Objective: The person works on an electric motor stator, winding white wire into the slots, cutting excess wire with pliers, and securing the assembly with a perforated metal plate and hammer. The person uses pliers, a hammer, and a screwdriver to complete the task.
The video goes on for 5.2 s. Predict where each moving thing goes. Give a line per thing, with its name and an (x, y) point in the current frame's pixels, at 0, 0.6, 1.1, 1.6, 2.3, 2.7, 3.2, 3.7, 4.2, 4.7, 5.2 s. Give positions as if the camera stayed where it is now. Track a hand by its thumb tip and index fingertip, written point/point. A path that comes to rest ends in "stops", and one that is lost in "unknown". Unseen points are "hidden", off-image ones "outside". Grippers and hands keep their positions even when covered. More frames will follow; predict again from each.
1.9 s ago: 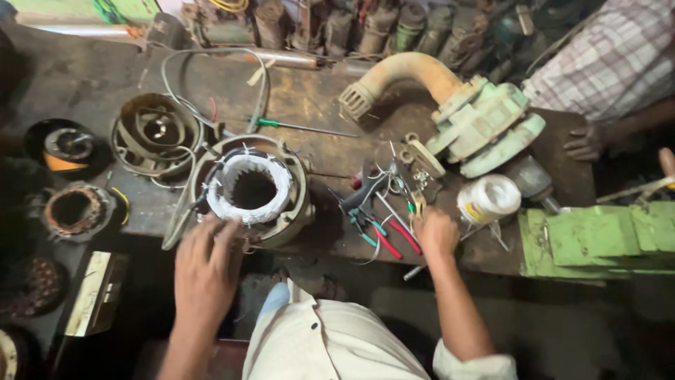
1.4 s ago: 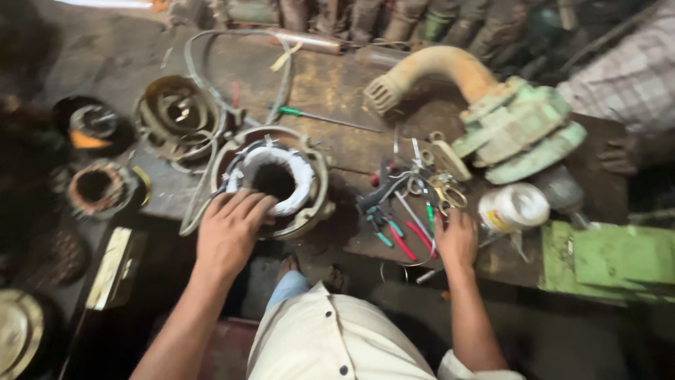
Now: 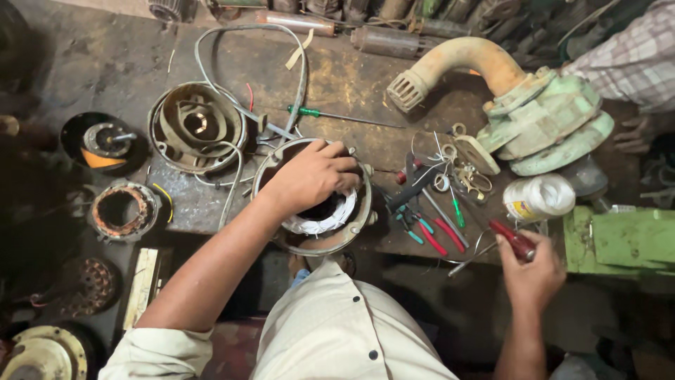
red-handled screwdriver: (500, 229) (469, 171) (366, 170) (344, 199) (303, 270) (297, 239) (269, 219) (140, 234) (188, 198) (206, 237) (312, 334)
left hand: (342, 188)/(350, 186) (342, 180)/(346, 142) (343, 180)/(348, 148) (343, 186)/(345, 150) (338, 186)/(343, 148) (333, 179)/(338, 139) (231, 173)/(236, 163) (270, 239)/(246, 189) (287, 228)/(240, 175) (290, 244)/(246, 179) (286, 256)/(244, 185)
right hand: (501, 237)/(524, 236) (549, 185)/(483, 160) (398, 185)/(357, 188) (373, 218)/(351, 210) (310, 315)/(307, 270) (321, 274)/(311, 241) (451, 279)/(351, 237) (214, 283)/(220, 249) (289, 235)/(289, 247) (298, 275)/(284, 285) (421, 365)/(380, 352)

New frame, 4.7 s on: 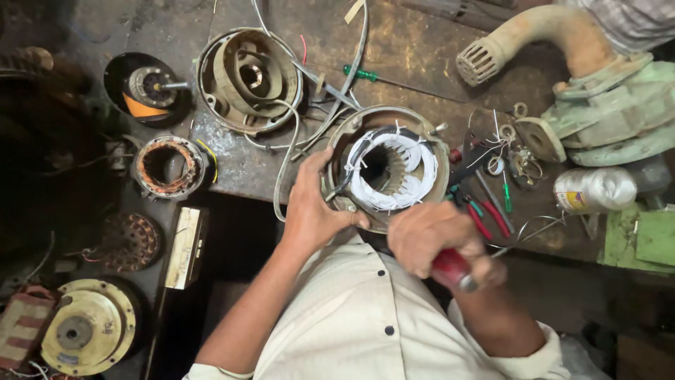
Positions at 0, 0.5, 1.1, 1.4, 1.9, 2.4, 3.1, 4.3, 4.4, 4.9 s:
red-handled screwdriver: (438, 259) (467, 334) (556, 192) (491, 178) hidden hidden hidden hidden hidden hidden
perforated metal ring cover: (251, 72) (251, 72) (251, 72) (246, 73) (257, 88) (261, 129) (240, 189) (253, 115) stops
flat gray power cable: (277, 211) (277, 211) (277, 211) (277, 211) (277, 211) (277, 211) (289, 204) (266, 147) (267, 145) (277, 157)
left hand: (365, 223)/(325, 150) (364, 235)/(328, 159) (253, 117)/(214, 100) (246, 89)/(218, 79) (236, 118)/(220, 95) (238, 121)/(228, 82) (157, 221)/(164, 185) (182, 53)/(218, 85) (190, 54)/(221, 96) (188, 78)/(226, 107)
right hand: (478, 289)/(416, 283) (562, 374)/(489, 347) (627, 208)/(597, 202) (533, 183)/(537, 177) (469, 165)/(495, 134) (272, 177)/(270, 92) (303, 168)/(216, 135) (324, 125)/(247, 59) (328, 127)/(252, 59) (299, 73)/(208, 68)

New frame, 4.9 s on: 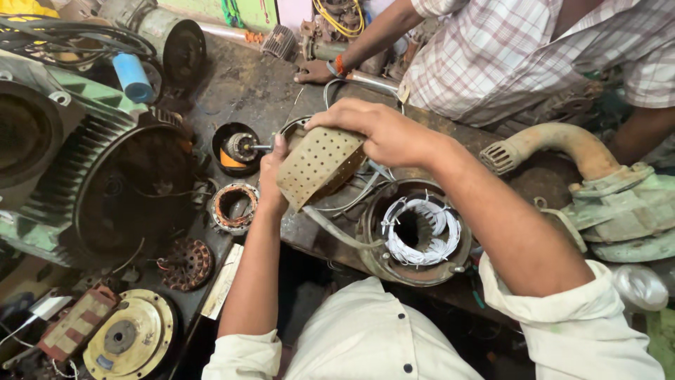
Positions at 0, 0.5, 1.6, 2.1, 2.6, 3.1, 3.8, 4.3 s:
perforated metal ring cover: (322, 167) (331, 193) (429, 217) (431, 224) (435, 229) (423, 227) (423, 222) (419, 221)
flat gray power cable: (320, 220) (284, 159) (331, 267) (331, 267) (331, 267) (285, 224) (286, 244) (281, 211)
left hand: (280, 141)/(298, 166) (265, 114)/(274, 138) (398, 221)/(394, 204) (409, 225)/(403, 211) (396, 225)/(396, 219) (391, 250)/(381, 243) (409, 241)/(386, 246) (381, 202)/(360, 213)
right hand: (366, 140)/(313, 126) (363, 164)/(308, 159) (440, 272)/(411, 243) (438, 268)/(425, 247) (434, 248)/(427, 215) (417, 238)/(401, 202) (422, 239)/(398, 204) (425, 237)/(398, 204)

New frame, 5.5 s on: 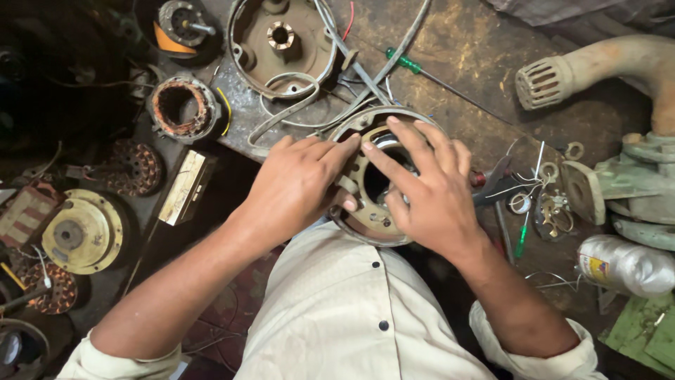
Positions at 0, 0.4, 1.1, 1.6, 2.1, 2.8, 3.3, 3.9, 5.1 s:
perforated metal ring cover: (390, 182) (383, 175) (382, 184) (394, 186) (394, 188) (395, 194) (400, 193) (391, 205) (384, 199)
flat gray power cable: (256, 138) (259, 145) (254, 143) (256, 135) (259, 137) (256, 140) (256, 140) (259, 176) (285, 156)
left hand: (350, 203)/(355, 133) (352, 202)/(356, 133) (355, 230)/(378, 199) (377, 212)/(377, 202) (383, 227)/(388, 202) (428, 151)/(414, 122) (417, 152)/(417, 114) (334, 224)/(331, 210) (337, 207)/(338, 190)
right hand: (389, 191)/(364, 145) (354, 223)/(362, 144) (395, 196)/(372, 152) (407, 194)/(377, 150) (400, 186)/(389, 140) (433, 190)/(478, 151) (427, 192)/(453, 158) (499, 241)/(510, 238) (344, 237)/(349, 163)

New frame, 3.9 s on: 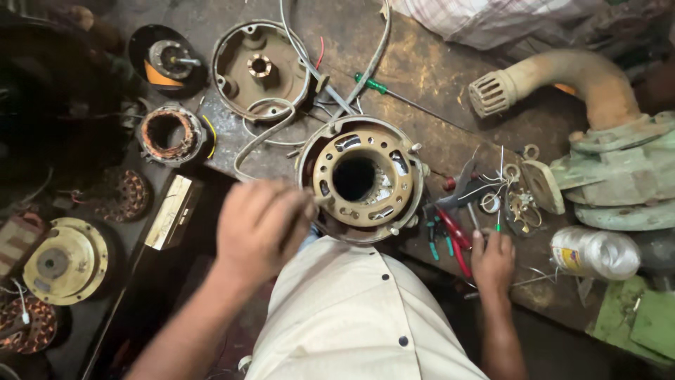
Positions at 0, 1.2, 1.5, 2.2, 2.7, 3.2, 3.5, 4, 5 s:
perforated metal ring cover: (362, 178) (357, 179) (359, 170) (362, 182) (379, 211) (377, 200) (362, 188) (354, 177) (352, 183)
flat gray power cable: (242, 173) (267, 161) (274, 147) (287, 148) (244, 184) (238, 187) stops
red-headed mallet with steel handle: (471, 215) (471, 215) (471, 215) (471, 215) (471, 215) (477, 219) (489, 221) (541, 205) (433, 172)
left hand: (312, 202)/(309, 184) (315, 191)/(315, 175) (300, 167)/(288, 172) (292, 170)/(287, 161) (321, 253)/(308, 222) (367, 215)/(358, 176) (354, 214)/(349, 178) (349, 207)/(333, 187) (348, 207)/(332, 191)
right hand: (474, 234)/(484, 231) (324, 224)/(324, 151) (325, 220)/(325, 147) (320, 233)/(324, 154) (465, 230)/(476, 219) (478, 228)/(486, 225) (492, 235)/(499, 222) (534, 238)/(545, 217) (443, 238)/(453, 204)

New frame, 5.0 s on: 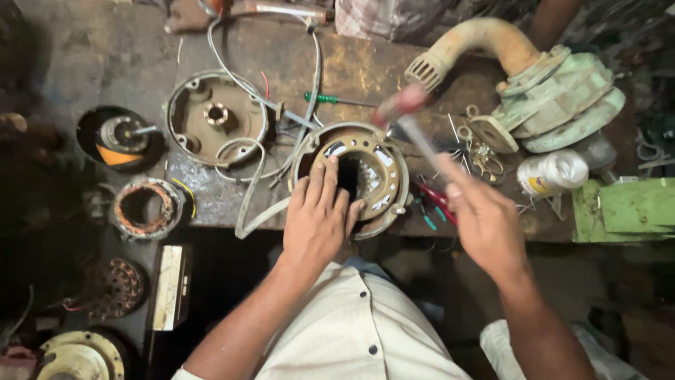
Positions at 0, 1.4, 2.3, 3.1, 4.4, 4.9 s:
red-headed mallet with steel handle: (420, 139) (434, 183) (382, 209) (397, 177) (459, 129) (435, 169)
left hand: (359, 200)/(338, 192) (353, 200)/(340, 183) (306, 185)/(318, 145) (321, 215)/(324, 189) (325, 213)/(317, 184) (331, 215)/(322, 188)
right hand: (450, 189)/(447, 159) (457, 236)/(459, 207) (431, 258)/(424, 227) (438, 212)/(430, 185) (486, 168)/(477, 132) (470, 200)/(462, 173)

